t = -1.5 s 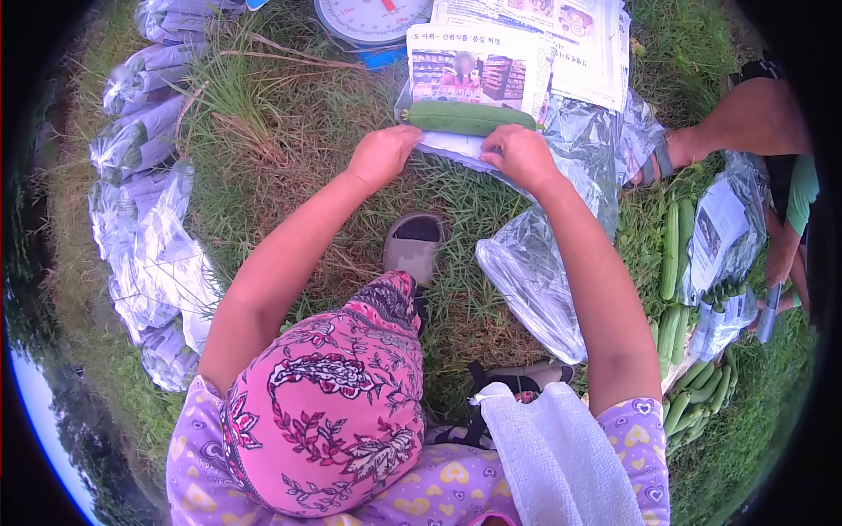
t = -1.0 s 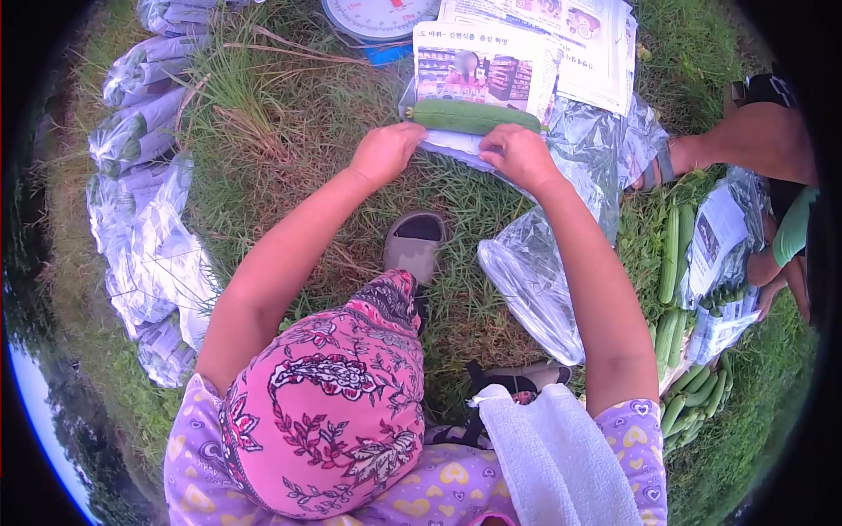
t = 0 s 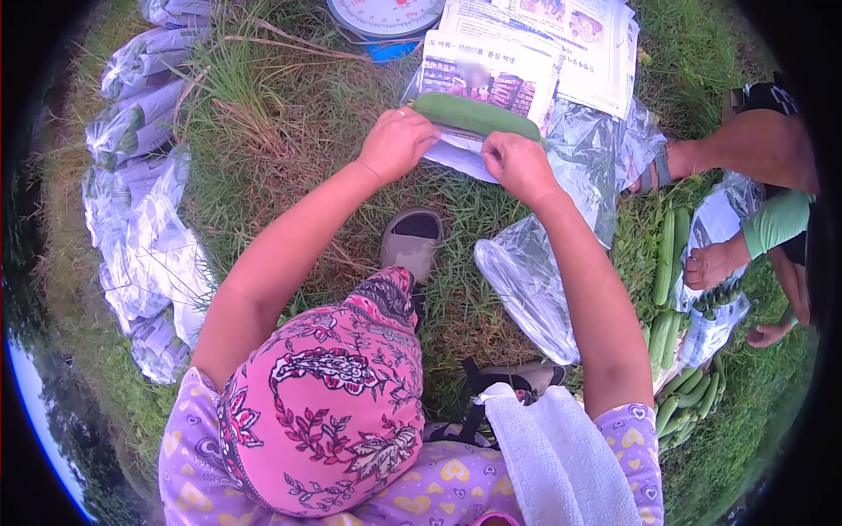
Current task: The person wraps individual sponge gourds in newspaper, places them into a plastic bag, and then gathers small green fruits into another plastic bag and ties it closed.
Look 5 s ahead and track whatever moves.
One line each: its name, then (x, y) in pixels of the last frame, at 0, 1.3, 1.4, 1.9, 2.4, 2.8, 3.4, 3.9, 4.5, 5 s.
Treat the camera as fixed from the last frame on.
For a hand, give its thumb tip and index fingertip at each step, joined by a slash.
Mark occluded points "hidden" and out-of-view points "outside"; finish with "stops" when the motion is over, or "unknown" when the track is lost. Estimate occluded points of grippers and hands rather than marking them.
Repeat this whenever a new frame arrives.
green sponge gourd: (475, 117) (475, 114) (475, 114) (475, 114) (463, 112) (455, 109) (444, 104) (475, 165) (561, 360) (495, 343)
newspaper sheet with store photo: (484, 87) (487, 88) (487, 87) (486, 87) (485, 80) (479, 90) (444, 101) (480, 167) (561, 363) (496, 347)
clear plastic bag: (530, 285) (530, 285) (530, 285) (530, 285) (530, 285) (530, 285) (530, 285) (530, 285) (555, 297) (580, 298)
left hand: (432, 144)/(434, 136) (430, 144)/(429, 141) (431, 145)/(429, 141) (434, 147)/(432, 141) (435, 131)/(435, 125) (438, 91)/(436, 82) (446, 120)/(460, 116) (493, 146)/(504, 136) (486, 275)/(507, 268) (535, 257)/(542, 248)
right hand: (490, 157)/(491, 155) (462, 158)/(464, 151) (463, 155)/(465, 150) (465, 151)/(468, 148) (479, 120)/(485, 116) (476, 121)/(467, 106) (454, 135)/(469, 101) (525, 187)/(568, 162) (531, 382)/(559, 355) (481, 368)/(498, 339)

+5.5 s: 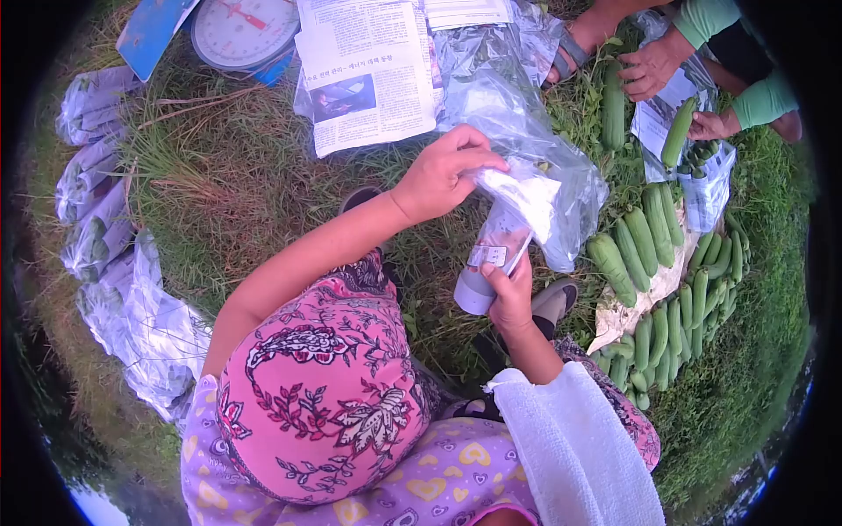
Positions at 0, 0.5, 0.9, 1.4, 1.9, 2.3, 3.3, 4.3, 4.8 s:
newspaper sheet with store photo: (497, 247) (529, 201) (524, 165) (491, 141) (476, 136) (478, 149) stops
clear plastic bag: (529, 178) (531, 158) (552, 130) (534, 125) (533, 125) (549, 140) stops
green sponge gourd: hidden hidden hidden hidden hidden hidden (681, 335) (673, 329) (708, 300)
left hand: (471, 173)/(503, 167) (468, 149)/(485, 134) (462, 138)/(471, 104) (446, 136)/(474, 103) (445, 160)/(463, 123) (431, 180)/(454, 134) (402, 137)/(427, 100) (379, 148)/(391, 116) (375, 160)/(381, 124)
right hand: (484, 265)/(498, 232) (516, 199)/(520, 189) (513, 171)/(520, 161) (476, 150)/(494, 140) (467, 141)/(480, 139) (533, 257)/(538, 224) (681, 334)/(686, 332) (674, 323)/(680, 314) (712, 306)/(714, 307)

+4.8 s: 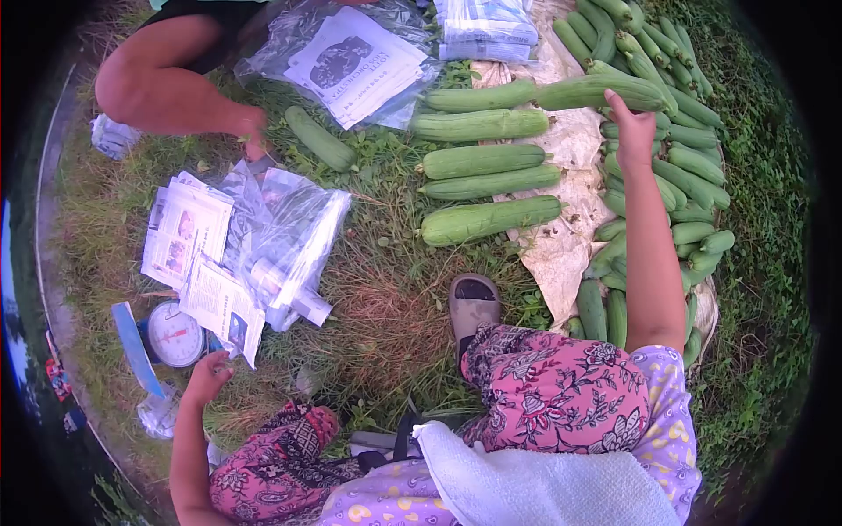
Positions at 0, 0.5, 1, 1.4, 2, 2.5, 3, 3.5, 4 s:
green sponge gourd: (599, 92) (397, 108) (359, 142) stops
green sponge gourd: hidden hidden (636, 147) (636, 147) (636, 147) (635, 142) (631, 145) (590, 84) (354, 129)
right hand: (606, 91)/(616, 85) (381, 101)/(394, 78) (410, 126)/(412, 109) (692, 172)/(697, 165) (626, 146)/(615, 137) (622, 148)/(610, 139) (619, 150)/(612, 135) (622, 66)/(630, 59) (321, 109)/(331, 89)

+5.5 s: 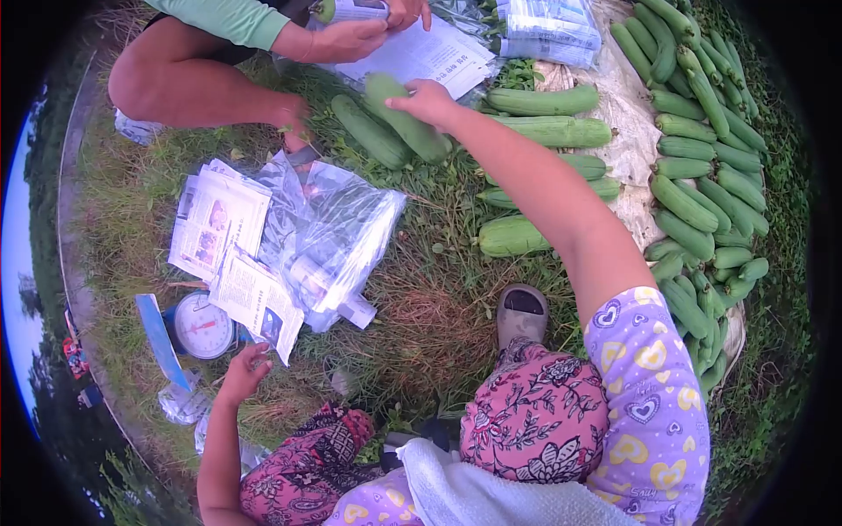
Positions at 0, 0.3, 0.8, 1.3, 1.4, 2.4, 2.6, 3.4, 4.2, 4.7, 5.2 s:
green sponge gourd: (408, 118) (390, 127) stops
green sponge gourd: (684, 167) (684, 167) (684, 167) (698, 151) (684, 133) (410, 29) stops
green sponge gourd: (687, 147) (687, 147) (687, 147) (687, 147) (687, 147) (691, 148) (690, 150) (497, 57) (435, 106) stops
green sponge gourd: (684, 204) (684, 204) (684, 204) (684, 204) (684, 204) (684, 204) (684, 204) hidden (684, 203) (671, 154) (419, 112)
left hand: (269, 367)/(265, 349) (271, 363)/(267, 345) (275, 361)/(271, 339) (270, 361)/(267, 338) (269, 361)/(266, 337) (270, 361)/(267, 342) (270, 360)/(266, 338) (268, 360)/(263, 339) (270, 363)/(267, 342) (273, 354)/(269, 332) (269, 362)/(266, 341)
right hand: (386, 104)/(402, 96) (468, 104)/(471, 88) (669, 166)/(662, 156) (685, 160)/(692, 140) (678, 128)/(695, 111) (672, 144)/(670, 136) (668, 147)/(667, 142) (464, 21)/outside (664, 206)/(676, 180) (684, 125)/(655, 131) (406, 102)/(424, 82)

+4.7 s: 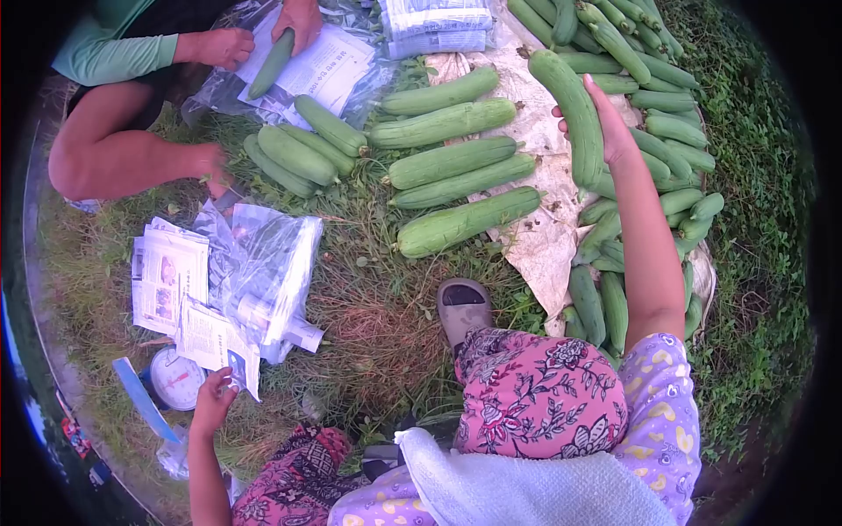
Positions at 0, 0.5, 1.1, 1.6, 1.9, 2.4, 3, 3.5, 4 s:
green sponge gourd: (576, 112) (319, 135) stops
green sponge gourd: (608, 84) (608, 84) (608, 84) (608, 84) (601, 84) (580, 71) (325, 93) (337, 99) (279, 70)
green sponge gourd: (591, 63) (591, 63) (591, 63) (591, 63) (591, 63) (591, 63) (591, 63) (591, 63) (605, 85)
right hand: (582, 78)/(554, 93) (301, 130)/(317, 106) (603, 162)/(609, 141) (574, 92)/(568, 82) (573, 91)/(571, 86) (588, 58)/(586, 42) (359, 78)/(366, 75) (368, 114)/(371, 105) (582, 96)/(576, 85)

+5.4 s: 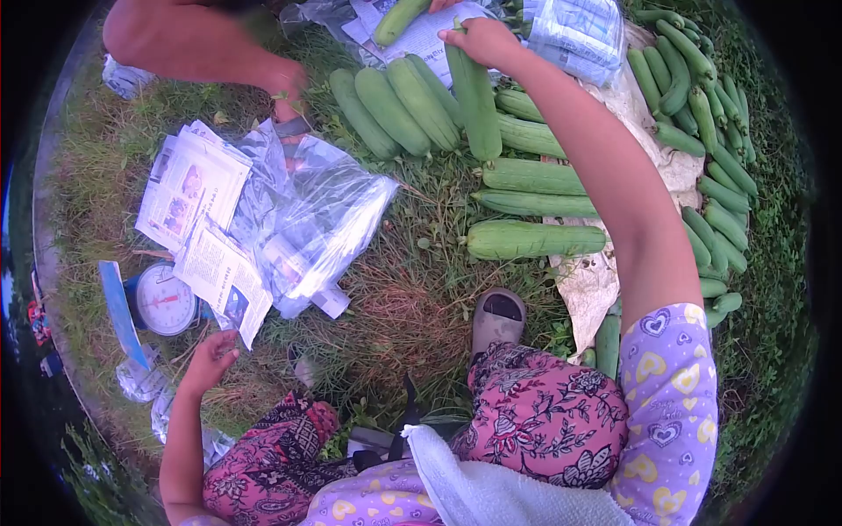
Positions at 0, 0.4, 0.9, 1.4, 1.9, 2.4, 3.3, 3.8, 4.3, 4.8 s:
green sponge gourd: (679, 138) (679, 138) (685, 142) (696, 151) (505, 65) (454, 101) stops
green sponge gourd: (705, 239) (705, 239) (705, 239) (705, 239) (705, 239) (705, 239) (690, 238) (701, 242) (308, 175) (227, 313)
left hand: (235, 357)/(232, 336) (236, 352)/(235, 331) (234, 349)/(231, 325) (240, 340)/(235, 315) (238, 346)/(233, 323) (240, 353)/(237, 333) (237, 341)/(235, 319) (224, 350)/(220, 325) (246, 358)/(236, 336) (244, 342)/(245, 342)
right hand: (433, 37)/(463, 35) (490, 99)/(495, 84) (660, 134)/(659, 128) (692, 155)/(707, 145) (489, 3)/(509, 5) (456, 110)/(467, 85) (680, 211)/(684, 198) (683, 221)/(688, 205) (344, 121)/(359, 70) (239, 291)/(228, 283)

